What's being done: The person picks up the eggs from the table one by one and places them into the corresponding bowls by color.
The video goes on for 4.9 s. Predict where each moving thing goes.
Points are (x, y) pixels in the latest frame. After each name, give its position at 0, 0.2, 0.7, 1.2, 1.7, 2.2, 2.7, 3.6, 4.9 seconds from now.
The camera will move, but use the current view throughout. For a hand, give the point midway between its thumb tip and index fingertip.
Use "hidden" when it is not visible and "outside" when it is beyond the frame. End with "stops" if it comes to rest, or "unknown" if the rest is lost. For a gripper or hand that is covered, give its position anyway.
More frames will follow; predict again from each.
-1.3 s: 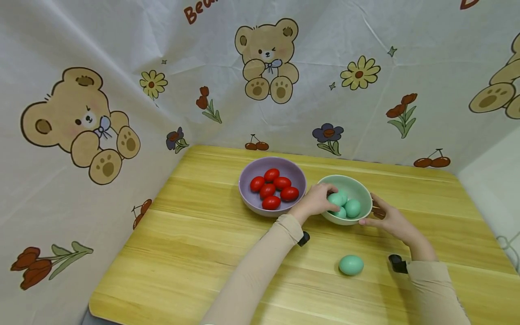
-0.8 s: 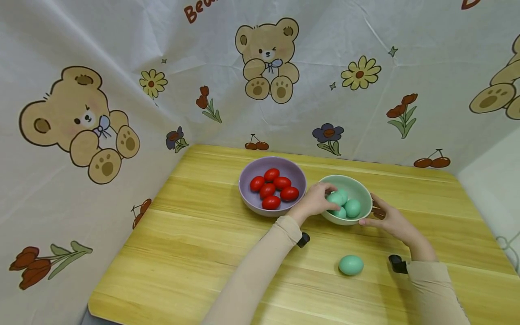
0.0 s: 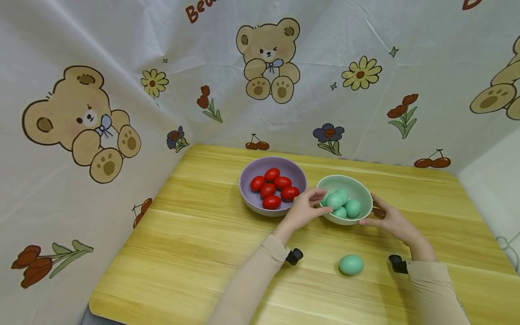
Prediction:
mint green egg: (351, 265) (351, 265) (351, 265) (351, 265) (351, 265) (352, 265) (351, 263) (341, 243) (338, 184)
left hand: (333, 200) (330, 208) (337, 233) (350, 250) (359, 259) (361, 262) (361, 264) (349, 243) (346, 183)

